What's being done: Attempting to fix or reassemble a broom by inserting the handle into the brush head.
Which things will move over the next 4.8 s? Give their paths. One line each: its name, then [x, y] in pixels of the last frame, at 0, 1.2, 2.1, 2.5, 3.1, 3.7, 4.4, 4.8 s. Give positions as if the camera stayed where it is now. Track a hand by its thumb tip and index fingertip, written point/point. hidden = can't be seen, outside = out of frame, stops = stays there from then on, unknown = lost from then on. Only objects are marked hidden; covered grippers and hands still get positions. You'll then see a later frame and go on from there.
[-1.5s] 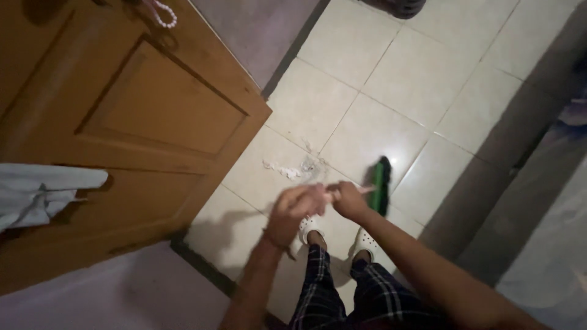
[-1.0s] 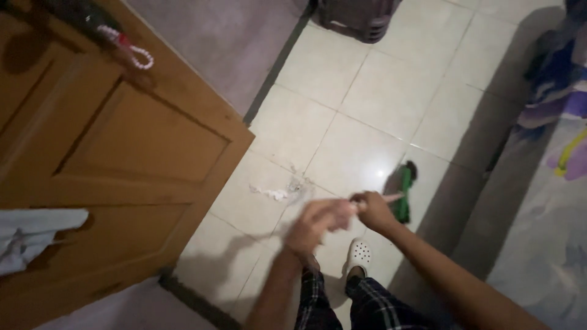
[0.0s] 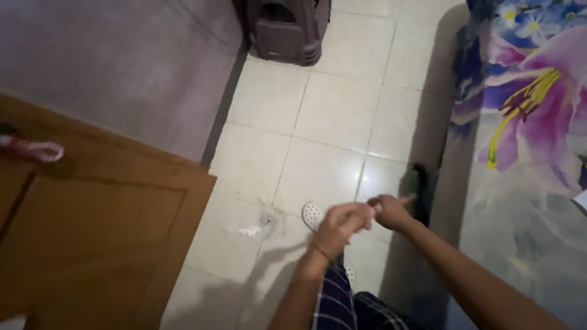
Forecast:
broom with green head and orange-white handle: [411, 197] [410, 71] [426, 25] [400, 18] [420, 27] [369, 9] [289, 23] [291, 20]
left hand: [370, 210]/[376, 219] [364, 70]/[369, 71] [407, 32]/[411, 44] [362, 4]/[371, 14] [400, 22]/[401, 39] outside/[346, 4] [250, 24]/[265, 38] [271, 35]/[284, 47]
right hand: [363, 207]/[367, 203] [369, 110]/[362, 108] [385, 76]/[386, 82] [352, 68]/[344, 71] [384, 76]/[380, 76] [340, 60]/[333, 63] [276, 81]/[267, 85] [288, 78]/[280, 84]

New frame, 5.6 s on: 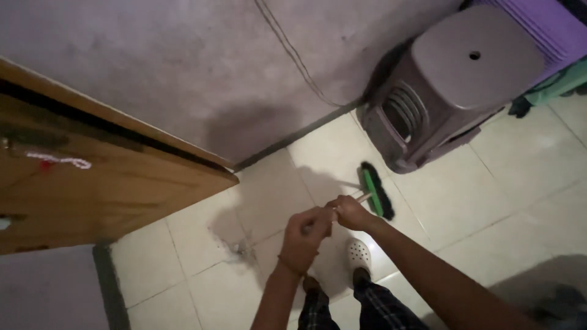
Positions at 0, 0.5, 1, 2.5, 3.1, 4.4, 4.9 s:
broom with green head and orange-white handle: [367, 196] [359, 156] [310, 160] [192, 146] [157, 142] [151, 148] [163, 145]
brown wooden door: [78, 183] [78, 183] [78, 183] outside outside outside [57, 150]
key with pink beaded keychain: [55, 159] [55, 159] [55, 159] [55, 159] [55, 159] [55, 159] [87, 103]
left hand: [329, 215]/[337, 218] [330, 198]/[335, 196] [272, 180]/[284, 179] [49, 97]/[28, 93] outside [27, 85]/[0, 78] [98, 94]/[104, 107]
right hand: [333, 213]/[324, 210] [339, 180]/[333, 179] [294, 183]/[298, 188] [125, 126]/[126, 120] [83, 125]/[83, 118] [93, 113]/[90, 107] [107, 115]/[106, 112]

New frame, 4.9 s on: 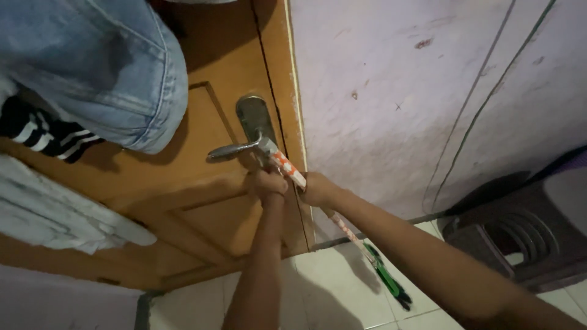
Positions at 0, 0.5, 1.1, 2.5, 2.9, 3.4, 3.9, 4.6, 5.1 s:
broom with green head and orange-white handle: [345, 228] [350, 234] [357, 239] [522, 226] [555, 246] [538, 257] [585, 285] outside [547, 325]
key with pink beaded keychain: [273, 171] [276, 184] hidden [288, 201] stops
left hand: [273, 163]/[268, 174] [270, 161]/[273, 168] [294, 179]/[262, 167] [570, 240]/[562, 253] [571, 263]/[570, 274] [556, 274]/[550, 281] [573, 297]/[572, 305] outside outside
right hand: [298, 188]/[293, 184] [301, 192]/[299, 189] [314, 200]/[309, 196] [485, 240]/[485, 244] [496, 270]/[499, 266] [475, 273]/[479, 276] [508, 296]/[515, 304] [516, 322]/[507, 322] outside

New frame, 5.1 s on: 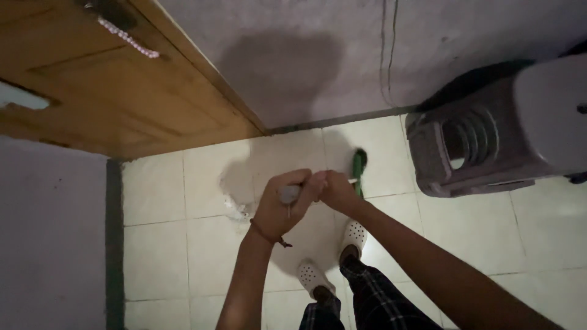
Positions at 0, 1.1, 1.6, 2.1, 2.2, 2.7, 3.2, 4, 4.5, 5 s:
broom with green head and orange-white handle: [355, 181] [395, 225] [392, 256] [440, 272] [433, 268] [519, 295] [461, 271] [504, 268] [518, 277] [422, 251]
left hand: [319, 179]/[319, 193] [360, 252]/[356, 260] [347, 239]/[342, 255] [401, 274]/[399, 285] [405, 271]/[402, 281] [481, 290]/[476, 287] [440, 273]/[435, 282] [498, 259]/[483, 270] [492, 291]/[490, 290] [417, 258]/[405, 269]
right hand: [313, 188]/[316, 190] [360, 235]/[360, 235] [343, 234]/[337, 231] [378, 257]/[373, 255] [371, 251]/[365, 246] [441, 264]/[433, 264] [390, 250]/[384, 252] [435, 240]/[427, 244] [445, 259]/[433, 250] [363, 237]/[357, 228]

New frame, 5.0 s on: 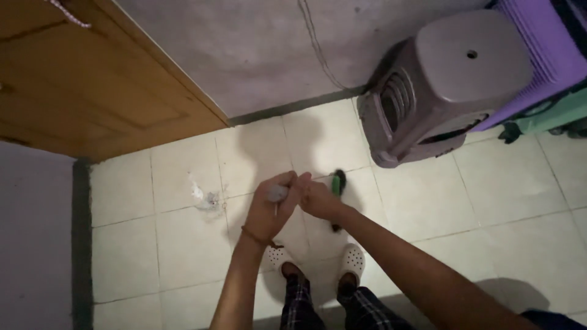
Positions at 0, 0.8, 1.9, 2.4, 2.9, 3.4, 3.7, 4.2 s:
broom with green head and orange-white handle: [336, 191] [288, 201] [232, 183] [286, 148] [305, 134] [295, 115] [249, 129] [231, 153]
left hand: [303, 178]/[300, 195] [231, 200]/[232, 213] [158, 193]/[169, 204] [230, 183]/[237, 181] [226, 144]/[239, 144] [245, 148]/[252, 148] [208, 162]/[212, 176] [188, 201]/[202, 211]
right hand: [294, 193]/[289, 186] [248, 205]/[251, 203] [196, 194]/[196, 192] [256, 183]/[255, 183] [266, 160]/[261, 159] [273, 158]/[266, 157] [238, 178]/[233, 172] [226, 198]/[221, 203]

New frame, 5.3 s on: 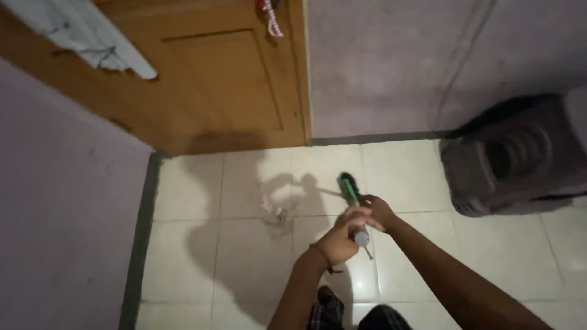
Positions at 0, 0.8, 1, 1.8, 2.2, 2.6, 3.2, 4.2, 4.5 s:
broom with green head and orange-white handle: [352, 196] [392, 233] [387, 232] [349, 199] [358, 188] [357, 182] [347, 189] [361, 188] [362, 191]
left hand: [357, 245]/[380, 232] [403, 245]/[404, 253] [390, 233]/[392, 237] [360, 202]/[365, 205] [376, 216]/[380, 217] [375, 197]/[381, 202] [318, 136]/[336, 150] [333, 132]/[357, 149] [330, 134]/[357, 151]
right hand: [358, 212]/[360, 211] [412, 270]/[409, 282] [417, 304]/[416, 302] [394, 302]/[404, 293] [391, 257]/[398, 254] [381, 235]/[390, 228] [367, 237]/[376, 232] [387, 229]/[367, 232] [391, 229]/[366, 234]

